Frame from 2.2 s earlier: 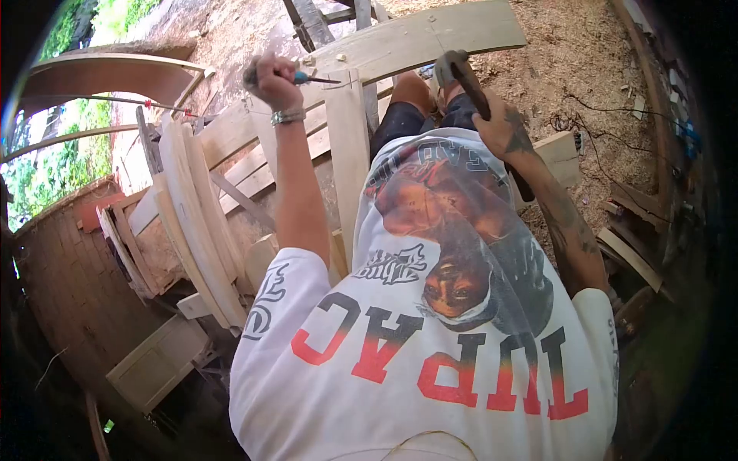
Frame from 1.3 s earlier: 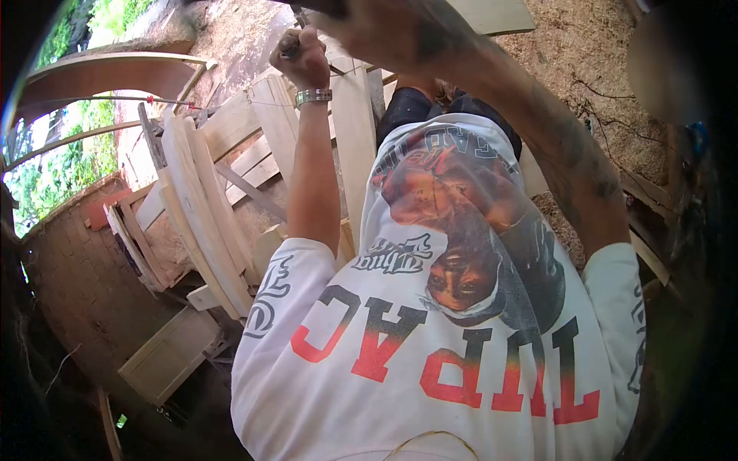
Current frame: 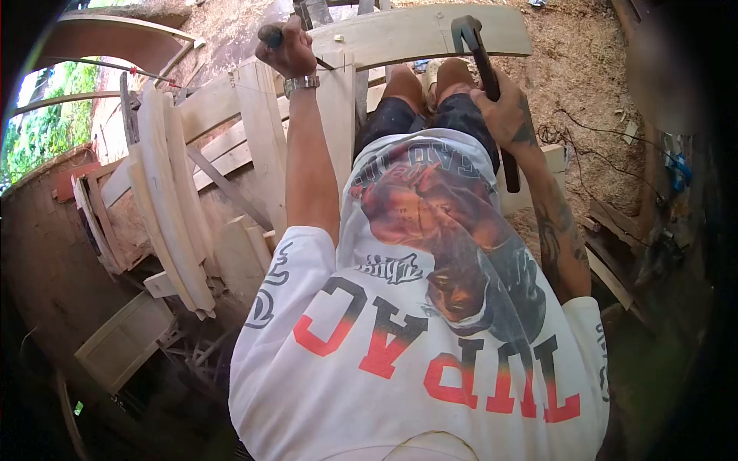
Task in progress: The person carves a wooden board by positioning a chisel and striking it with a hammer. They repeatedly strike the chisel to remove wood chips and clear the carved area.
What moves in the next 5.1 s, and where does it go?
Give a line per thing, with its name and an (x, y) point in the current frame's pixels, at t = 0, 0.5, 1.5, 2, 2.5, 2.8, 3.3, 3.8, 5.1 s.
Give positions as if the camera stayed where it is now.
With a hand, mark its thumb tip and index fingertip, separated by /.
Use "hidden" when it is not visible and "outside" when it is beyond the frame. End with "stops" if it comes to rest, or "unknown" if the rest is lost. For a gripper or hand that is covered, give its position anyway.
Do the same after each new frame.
teal-handled chisel: (297, 48) (264, 17) (294, 42) (301, 20) (299, 27) (313, 20) (309, 24) (305, 27) (304, 30)
claw hammer with dark handle: (490, 88) (504, 116) (529, 166) (540, 177) (519, 142) (462, 23) (356, 14) (497, 109) (409, 23)
left hand: (294, 17)/(290, 31) outside (315, 29)/(303, 36) outside/(292, 7) outside/(293, 13) outside/(320, 6) (314, 5)/(310, 13) outside/(286, 14) (277, 6)/(272, 14)
right hand: (475, 89)/(482, 84) (490, 121)/(497, 115) (514, 161)/(520, 164) (526, 167)/(531, 169) (502, 140)/(509, 139) (448, 33)/(457, 24) (391, 31)/(385, 16) (489, 113)/(495, 101) (421, 48)/(428, 33)

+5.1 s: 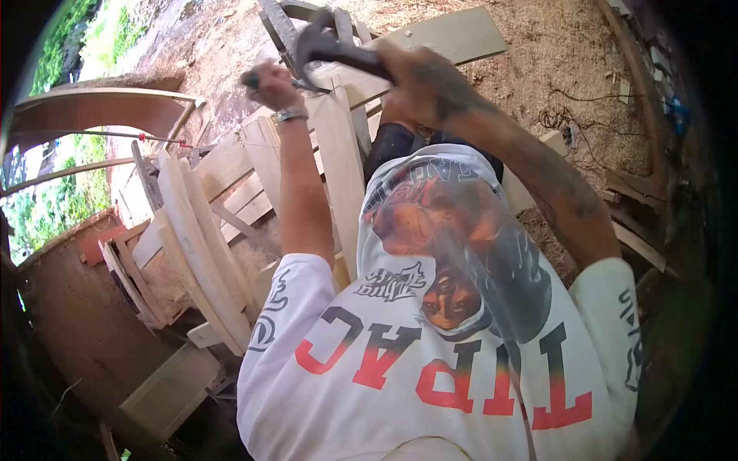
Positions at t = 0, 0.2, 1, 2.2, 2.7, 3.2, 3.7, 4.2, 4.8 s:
teal-handled chisel: (289, 83) (285, 89) (305, 72) (310, 75) (310, 78) (268, 77) (281, 70) (287, 71) (293, 71)
claw hammer with dark handle: (371, 62) (459, 86) (254, 5) (444, 66) (368, 53) (504, 136) (461, 72) (421, 47) (367, 20)
left hand: (260, 66)/(258, 75) (257, 70)/(259, 83) (305, 49)/(306, 55) (304, 45)/(305, 57) (298, 52)/(299, 61) (249, 50)/(250, 64) (267, 36)/(269, 47) unknown
right hand: (387, 82)/(390, 65) (455, 93)/(459, 78) (325, 19)/(326, 2) (439, 77)/(442, 59) (390, 54)/(385, 40) (492, 140)/(495, 129) (446, 83)/(454, 77) unknown

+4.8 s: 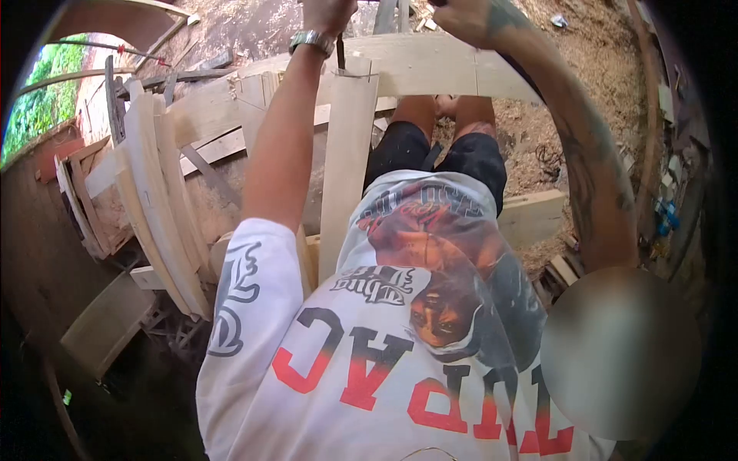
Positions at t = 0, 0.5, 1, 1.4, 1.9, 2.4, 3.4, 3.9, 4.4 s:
teal-handled chisel: (339, 37) (302, 45) (318, 31) (342, 54) (345, 51) (342, 55) (317, 49) hidden hidden
claw hammer with dark handle: (473, 32) (535, 131) (545, 149) (564, 58) (533, 43) (492, 60) (543, 74) hidden hidden
left hand: outside (313, 2)/(312, 24) outside outside outside outside outside/(311, 14) unknown
right hand: (439, 8)/(436, 1) (516, 131)/(523, 128) (527, 147)/(532, 146) (537, 39)/(540, 45) (440, 1)/(450, 1) (455, 34)/(462, 33) (495, 26)/(503, 24) unknown

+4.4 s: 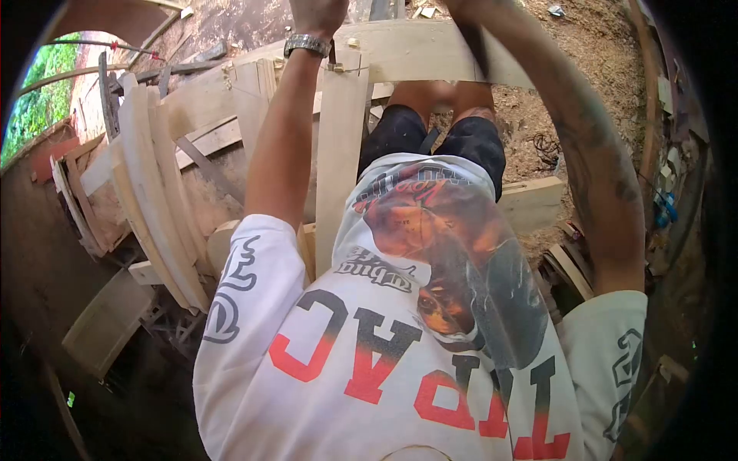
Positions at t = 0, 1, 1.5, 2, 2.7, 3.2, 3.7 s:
teal-handled chisel: hidden (292, 37) (294, 42) (295, 47) (318, 44) (326, 37) (333, 30)
claw hammer with dark handle: hidden (530, 101) (511, 75) (481, 39) (524, 78) (499, 71) (477, 65)

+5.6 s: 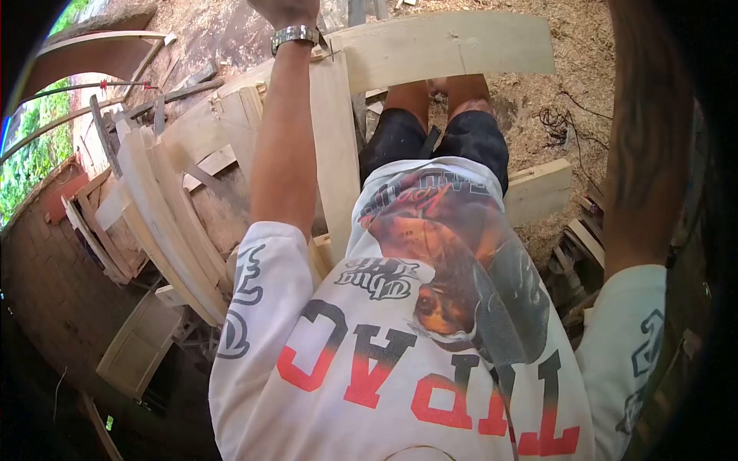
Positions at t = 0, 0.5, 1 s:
teal-handled chisel: (318, 36) (289, 47) (261, 60)

